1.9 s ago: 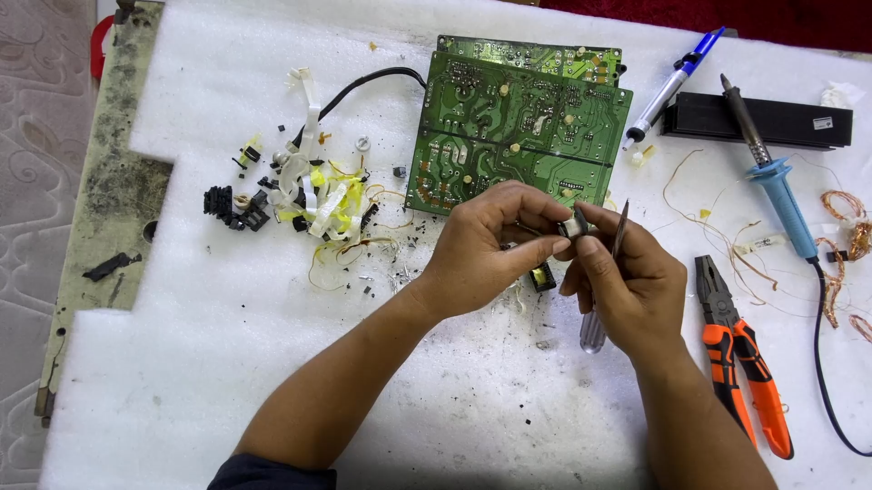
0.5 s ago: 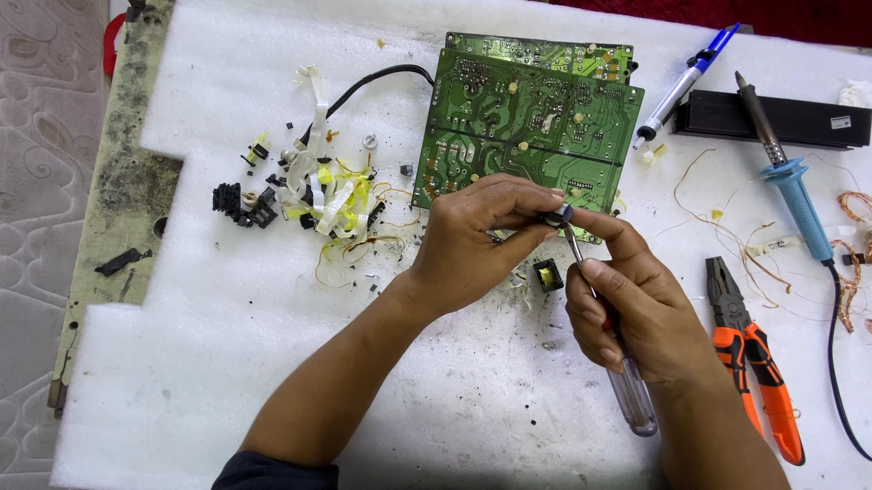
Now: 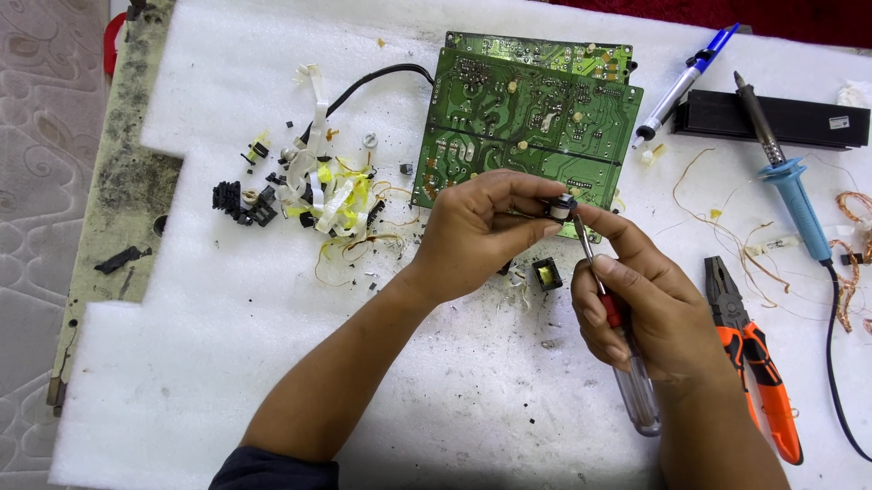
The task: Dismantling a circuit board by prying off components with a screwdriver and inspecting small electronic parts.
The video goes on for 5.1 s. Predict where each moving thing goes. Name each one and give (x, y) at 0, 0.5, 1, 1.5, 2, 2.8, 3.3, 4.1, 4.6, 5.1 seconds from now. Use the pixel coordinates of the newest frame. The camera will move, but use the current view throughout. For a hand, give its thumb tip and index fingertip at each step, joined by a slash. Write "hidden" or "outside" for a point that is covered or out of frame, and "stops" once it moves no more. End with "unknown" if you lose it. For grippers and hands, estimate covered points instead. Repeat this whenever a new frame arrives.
screwdriver with clear and red handle: (614, 324) (616, 321) (610, 318) (607, 317) (608, 317) (600, 316) (595, 318) (601, 316) (593, 312) (588, 311)
small black bobbin wound with copper wire: (561, 207) (558, 207) (543, 210) (542, 211) (551, 212) (542, 216) (548, 222) (548, 214) stops
left hand: (558, 230)/(560, 192) (550, 223)/(566, 183) (546, 221)/(562, 179) stops
right hand: (602, 262)/(575, 208) (594, 260)/(570, 216) (590, 261)/(560, 208) (588, 261)/(559, 210) (587, 261)/(563, 213) (581, 260)/(557, 210) (577, 260)/(552, 216) (584, 261)/(558, 221) (578, 264)/(562, 217) (573, 266)/(561, 213)

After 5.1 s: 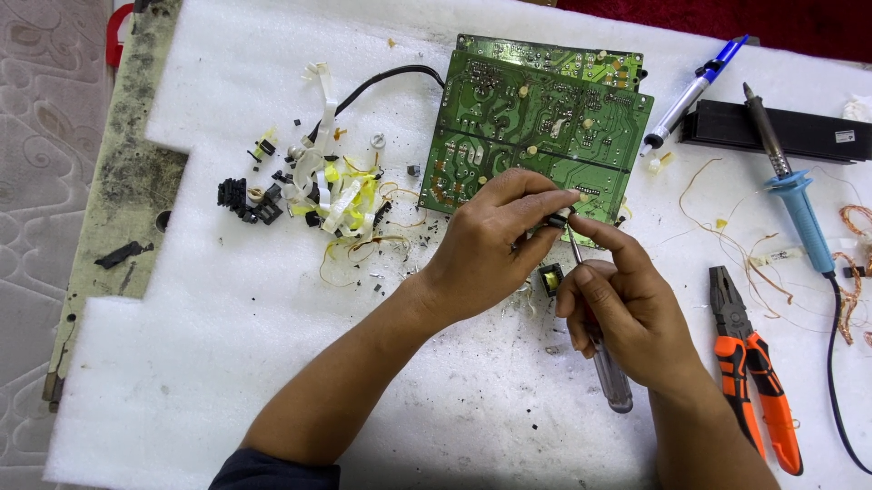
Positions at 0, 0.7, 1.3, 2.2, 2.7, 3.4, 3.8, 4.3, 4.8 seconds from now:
screwdriver with clear and red handle: (595, 318) (577, 325) (599, 317) (598, 318) (598, 319) (599, 314) stops
left hand: (555, 221)/(577, 191) (550, 212)/(571, 184) (563, 231)/(585, 193) (561, 227)/(587, 199) (560, 230)/(583, 206) (563, 223)/(582, 195) (564, 227)/(588, 200) (563, 230)/(583, 208) (567, 226)/(586, 201)
right hand: (581, 273)/(569, 220) (562, 295)/(565, 222) (586, 277)/(594, 206) (584, 280)/(588, 210) (584, 282)/(584, 218) (584, 279)/(592, 206) (588, 281)/(593, 211) (578, 274)/(577, 222) (582, 275)/(584, 227)

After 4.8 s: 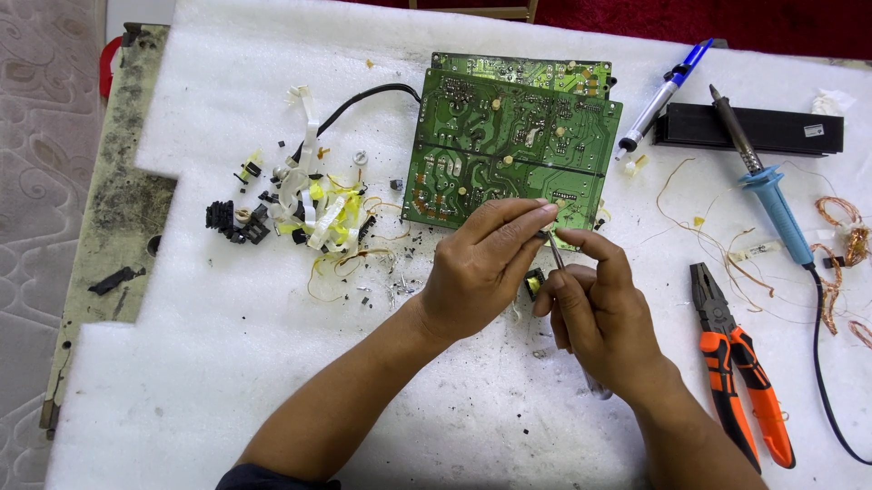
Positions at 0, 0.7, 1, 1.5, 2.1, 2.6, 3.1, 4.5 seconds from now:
screwdriver with clear and red handle: (576, 314) (580, 309) (626, 282) (579, 320) (575, 320) (573, 321) (578, 324) (594, 315)
left hand: (541, 232)/(556, 208) (542, 233)/(550, 202) (547, 241)/(549, 209) (542, 229)/(551, 202) (541, 229)/(558, 215) (546, 234)/(558, 216) (545, 230)/(554, 208) (552, 251)/(537, 219)
right hand: (561, 280)/(560, 232) (568, 272)/(561, 232) (636, 244)/(649, 197) (563, 280)/(557, 227) (559, 280)/(552, 231) (572, 272)/(556, 230) (567, 280)/(552, 225) (592, 266)/(576, 222)

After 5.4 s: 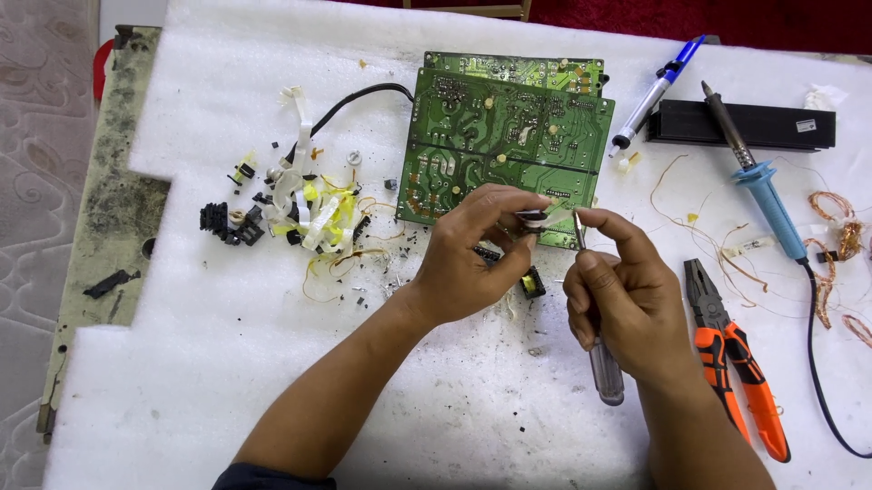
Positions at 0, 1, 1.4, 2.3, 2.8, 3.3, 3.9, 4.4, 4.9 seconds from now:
small black bobbin wound with copper wire: (533, 220) (537, 225) (506, 204) (544, 238) (533, 231) (537, 226) (530, 215) (531, 209) (522, 207)
strip of whitish insulating tape: (556, 216) (571, 208) (528, 192) (571, 211) (559, 213) (579, 205) (588, 195) stops
left hand: (531, 234)/(544, 201) (550, 239)/(544, 205) (519, 218)/(517, 184) (554, 250)/(548, 219) (537, 237)/(543, 204) (544, 242)/(544, 209) (538, 237)/(538, 201) (534, 228)/(531, 191) (516, 215)/(531, 193)
right hand: (591, 258)/(577, 213) (606, 241)/(598, 197) (605, 255)/(621, 181) (582, 255)/(568, 221) (578, 260)/(567, 226) (598, 248)/(593, 211) (580, 258)/(566, 222) (572, 253)/(561, 220) (579, 259)/(564, 225)

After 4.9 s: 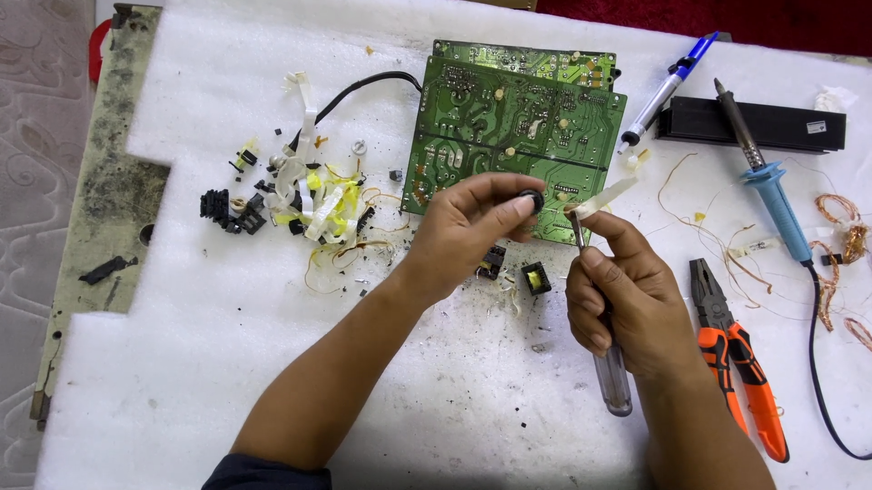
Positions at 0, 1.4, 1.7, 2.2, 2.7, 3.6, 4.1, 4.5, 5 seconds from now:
screwdriver with clear and red handle: (597, 313) (578, 320) (572, 334) (566, 323) (553, 332) (579, 303) stops
small black bobbin wound with copper wire: (531, 201) (532, 191) (377, 100) (507, 179) (507, 178) (550, 215) (558, 245) (538, 208) (521, 192)
strip of whitish insulating tape: (605, 196) (549, 252) (532, 281) (510, 275) (504, 286) (502, 274) stops
left hand: (526, 209)/(541, 187) (521, 197)/(530, 174) (364, 109)/(368, 90) (497, 180)/(506, 164) (489, 172)/(503, 164) (543, 223)/(546, 209) (558, 249)/(571, 236) (527, 201)/(547, 169) (512, 185)/(519, 169)
right hand: (588, 255)/(574, 221) (540, 275)/(551, 291) (524, 304)/(549, 322) (511, 309)/(515, 300) (524, 299)/(503, 275) (587, 246)/(589, 238) (646, 230)/(642, 228) (642, 244)/(631, 238) (614, 272)/(601, 268)

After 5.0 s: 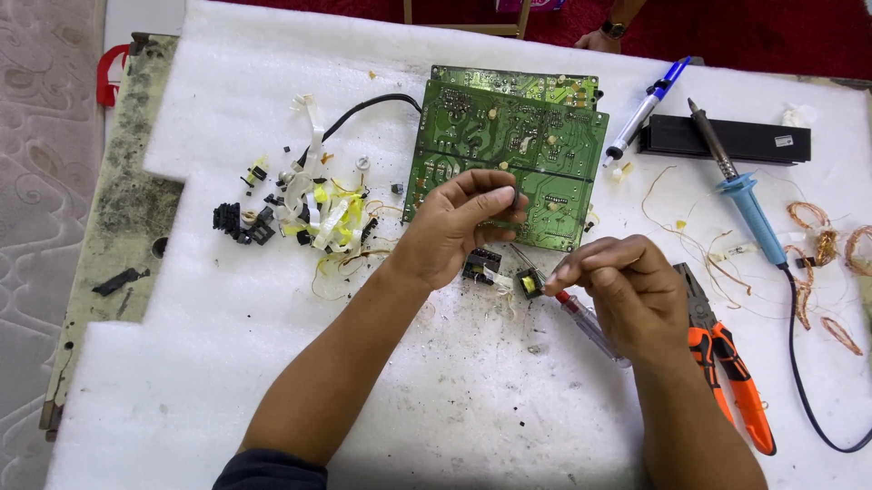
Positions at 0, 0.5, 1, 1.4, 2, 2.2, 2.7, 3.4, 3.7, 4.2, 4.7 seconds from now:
small black bobbin wound with copper wire: (514, 203) (507, 199) (516, 204) (522, 211) (504, 204) (487, 199) (482, 190) (517, 208) (529, 220) (515, 200) (541, 231)
left hand: (505, 197)/(511, 182) (512, 215)/(513, 184) (501, 200)/(516, 188) (514, 212)/(514, 207) (499, 195)/(501, 188) (477, 191)/(482, 184) (471, 186)/(479, 176) (504, 207)/(515, 194) (524, 218)/(533, 200) (510, 197)/(517, 184) (539, 231)/(543, 219)
right hand: (600, 273)/(589, 270) (625, 250)/(615, 245) (678, 206)/(668, 206) (762, 202)/(753, 202) (529, 232)/(522, 205) (536, 223)/(529, 206) (527, 229)/(523, 220) (620, 202)/(620, 203) (555, 251)/(552, 189) (575, 236)/(574, 230) (624, 208)/(622, 201)

